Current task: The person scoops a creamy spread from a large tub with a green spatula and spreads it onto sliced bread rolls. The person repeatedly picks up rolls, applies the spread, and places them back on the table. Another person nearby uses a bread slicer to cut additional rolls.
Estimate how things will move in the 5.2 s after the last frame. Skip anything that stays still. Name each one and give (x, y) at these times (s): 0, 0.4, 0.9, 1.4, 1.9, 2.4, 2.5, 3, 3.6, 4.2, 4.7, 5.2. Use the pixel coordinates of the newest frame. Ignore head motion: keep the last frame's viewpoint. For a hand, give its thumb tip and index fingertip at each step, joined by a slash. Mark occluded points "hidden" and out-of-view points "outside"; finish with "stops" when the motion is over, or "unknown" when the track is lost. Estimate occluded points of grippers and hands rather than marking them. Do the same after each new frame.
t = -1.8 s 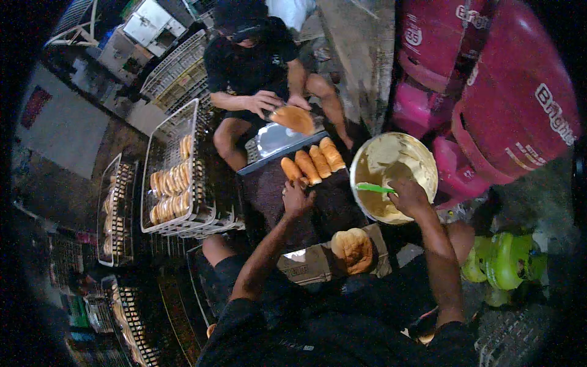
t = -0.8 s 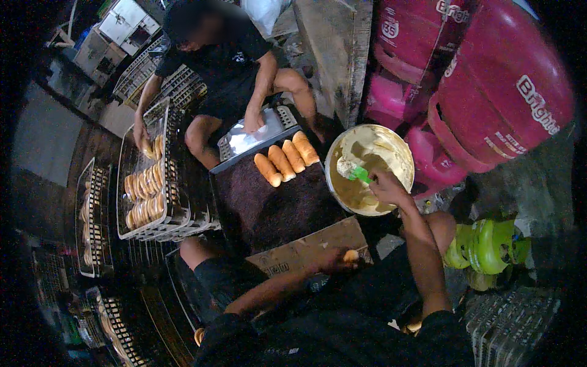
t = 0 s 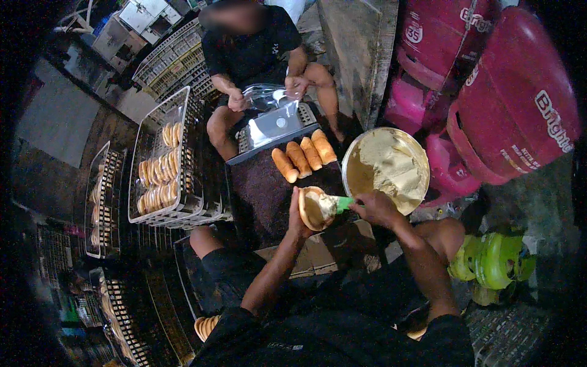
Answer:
green spatula: (341, 203) (332, 210) (338, 207) (368, 192) (388, 179) (394, 182) (390, 180) (390, 189) stops
bread roll: (315, 208) (310, 209) (282, 195) (306, 199) (287, 167) stops
stack of sliced rolls: hidden hidden hidden (209, 328) (209, 328) (209, 328) (209, 328) (209, 328) (219, 324) (211, 326) (187, 265) (282, 265)
left hand: (295, 187)/(322, 189) (305, 186)/(321, 194) (294, 189)/(300, 187) (311, 205)/(308, 199) (319, 240)/(316, 223) (330, 285)/(327, 264) (332, 280)/(329, 259) (214, 307)/(196, 309) (237, 329)/(206, 324) (224, 328)/(200, 323) (225, 300)/(188, 292) (292, 310)/(287, 295)
right hand: (351, 206)/(357, 203) (351, 206)/(341, 200) (365, 205)/(354, 197) (379, 196)/(374, 185) (402, 189)/(402, 182) (399, 188)/(404, 182) (396, 182)/(400, 169) (316, 233)/(305, 217) (310, 242)/(299, 228) (312, 249)/(304, 235) (250, 241)/(241, 250) (302, 247)/(303, 227)

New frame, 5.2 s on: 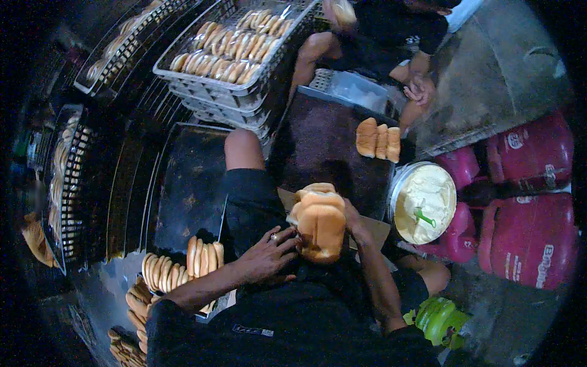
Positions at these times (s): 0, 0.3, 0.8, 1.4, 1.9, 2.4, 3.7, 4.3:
stack of sliced rolls: (205, 257) (205, 257) (208, 253) (168, 150) (397, 232) (356, 216) stops
stack of sliced rolls: (161, 272) (161, 272) (161, 272) (161, 272) (161, 272) (161, 272) (165, 272) (182, 159)
left hand: (297, 272)/(301, 254) (245, 233)/(234, 219) (223, 263)/(194, 245) (187, 180)/(139, 153) (360, 251)/(398, 242) (197, 194)/(176, 176) (176, 270)/(154, 259) (213, 201)/(172, 178)
right hand: (338, 215)/(340, 196) (332, 222)/(349, 190) (339, 228)/(359, 194) (391, 226)/(378, 194) (437, 247)/(406, 216) (369, 240)/(386, 216) (357, 214)/(364, 179) (355, 226)/(346, 192)

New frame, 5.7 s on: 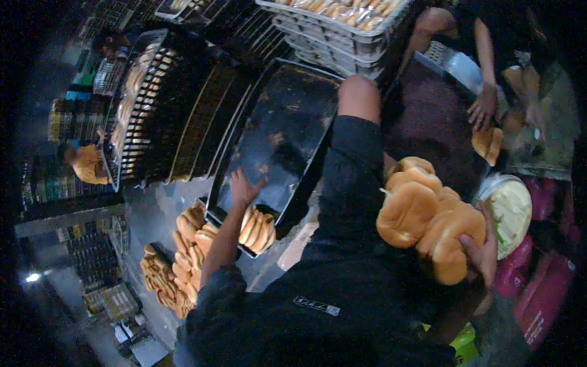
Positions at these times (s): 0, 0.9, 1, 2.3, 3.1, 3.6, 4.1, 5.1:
green spatula: (499, 231) (499, 231) (499, 231) hidden (518, 217) (491, 195) (479, 177) (506, 203)
stack of sliced rolls: (451, 240) (450, 247) (450, 249) (435, 267) stops
stack of sliced rolls: (256, 229) (277, 142) (284, 129) (429, 260) hidden hidden hidden hidden
bread roll: hidden hidden hidden hidden (447, 241) (476, 157) (471, 180) (452, 106)
left hand: (269, 181)/(245, 165) (273, 164)/(259, 133) (276, 151)/(260, 120) (368, 246)/(386, 222) (403, 245)/(443, 197) (475, 120)/(472, 146) (475, 137)/(477, 168) (448, 117)/(452, 103)
right hand: (461, 240)/(479, 207) (456, 251)/(479, 214) (456, 252)/(479, 215) (487, 226)/(507, 218) (513, 214)/(512, 214) (487, 212)/(489, 204) (483, 204)/(488, 193) (510, 227)/(518, 218)

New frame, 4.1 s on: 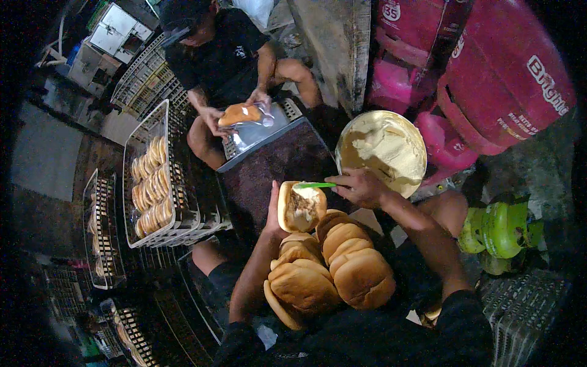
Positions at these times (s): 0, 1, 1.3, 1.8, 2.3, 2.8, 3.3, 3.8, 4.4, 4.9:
green spatula: (315, 185) (357, 152) (366, 158) (381, 146) (361, 146) (344, 169) (316, 198) (339, 173) (361, 152) (372, 148)
bread roll: (301, 206) (258, 173) (290, 181) (311, 141) (311, 141) (311, 141) (311, 141) (311, 141) hidden hidden
bread roll: (282, 307) (282, 307) (282, 307) (282, 307) (271, 295) (271, 211) (296, 202) (272, 186) (291, 157) (313, 149)
left hand: (272, 181)/(306, 183) (269, 177)/(261, 166) (295, 177)/(293, 169) (276, 240)/(258, 203) (299, 319)/(261, 270) (238, 183)/(274, 189) (282, 181)/(297, 186) (270, 181)/(277, 174) (291, 170)/(286, 168) (278, 286)/(269, 273)
right hand: (337, 193)/(331, 181) (380, 160)/(372, 146) (382, 169)/(378, 156) (386, 163)/(387, 144) (366, 156)/(362, 152) (358, 180)/(355, 177) (336, 194)/(323, 187) (362, 179)/(353, 168) (375, 161)/(371, 149) (376, 162)/(376, 159)

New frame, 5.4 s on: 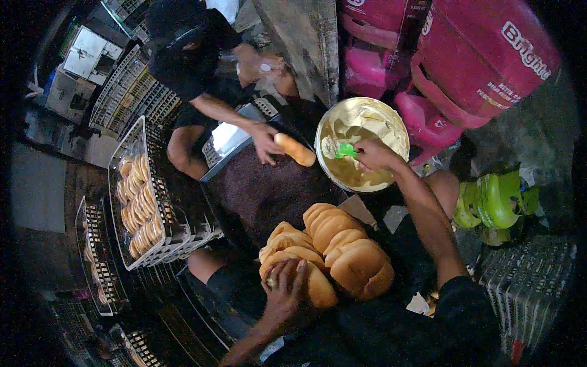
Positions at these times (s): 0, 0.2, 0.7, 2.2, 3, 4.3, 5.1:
green spatula: (345, 150) (348, 157) (304, 194) (355, 142) (318, 177) (301, 147) (338, 154)
bread roll: (307, 283) (264, 233) (282, 199) (295, 140) (295, 140) (295, 140) hidden
bread roll: hidden hidden (301, 282) (299, 282) (284, 207) (232, 171) (295, 143)
bread roll: hidden hidden hidden hidden (303, 290) (303, 290) (292, 263)
left hand: (311, 293)/(302, 263) (286, 244)/(269, 215) (266, 179)/(282, 179) (286, 274)/(273, 259) (251, 183)/(290, 184) (264, 167)/(269, 167) (315, 282)/(305, 251)
right hand: (359, 157)/(357, 158) (365, 163)/(364, 162) (326, 189)/(313, 184) (366, 156)/(363, 154) (336, 184)/(328, 172) (347, 150)/(343, 139) (349, 163)/(350, 161)

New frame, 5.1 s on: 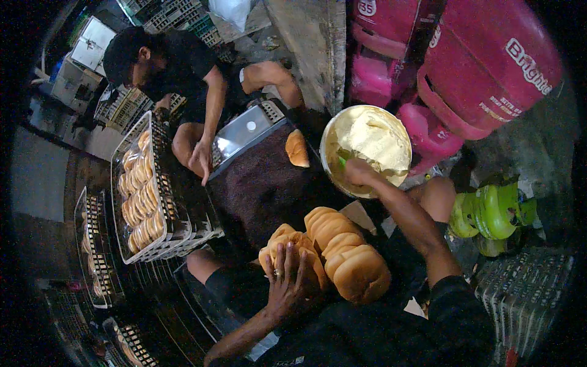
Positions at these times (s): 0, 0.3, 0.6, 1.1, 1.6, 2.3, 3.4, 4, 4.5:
green spatula: (343, 160) (361, 163) (324, 182) (309, 192) (336, 155) (329, 170) (377, 171) (348, 179) (326, 190)
bread roll: (295, 264) (290, 257) (302, 205) (287, 193) (251, 182) (285, 147) stops
bread roll: hidden hidden (305, 268) (305, 268) (305, 268) (305, 268) (278, 222) (310, 201) (290, 199)
left hand: (315, 285)/(307, 254) (301, 275)/(297, 245) (270, 182)/(301, 183) (282, 187)/(296, 183) (261, 184)/(258, 175) (296, 201)/(288, 182) (280, 223)/(283, 210) (276, 182)/(312, 186) (278, 185)/(292, 183)
right hand: (353, 169)/(354, 168) (371, 168)/(370, 167) (341, 188)/(338, 181) (331, 189)/(320, 181) (360, 162)/(352, 151) (348, 179)/(345, 171) (388, 185)/(388, 182) (368, 185)/(362, 182) (354, 183)/(342, 173)

